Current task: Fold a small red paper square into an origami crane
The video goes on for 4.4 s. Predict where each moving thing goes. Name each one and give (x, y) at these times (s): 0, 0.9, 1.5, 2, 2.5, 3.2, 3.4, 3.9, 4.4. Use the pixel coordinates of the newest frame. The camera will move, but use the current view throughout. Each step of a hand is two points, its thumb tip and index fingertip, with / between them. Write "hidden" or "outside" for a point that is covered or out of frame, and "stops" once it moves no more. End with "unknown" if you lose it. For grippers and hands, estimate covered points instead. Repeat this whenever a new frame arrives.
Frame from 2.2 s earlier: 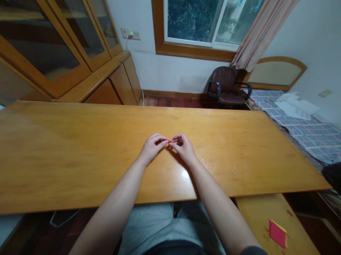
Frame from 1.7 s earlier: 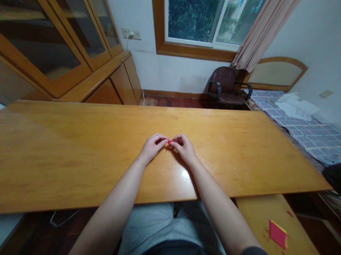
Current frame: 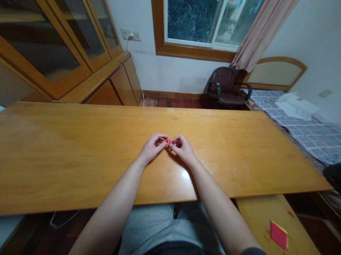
right hand: (169, 145)/(173, 143) (170, 148)/(169, 147) (168, 146)/(168, 145) (169, 145)/(167, 145) (168, 146)/(166, 145) (170, 143)/(169, 144) stops

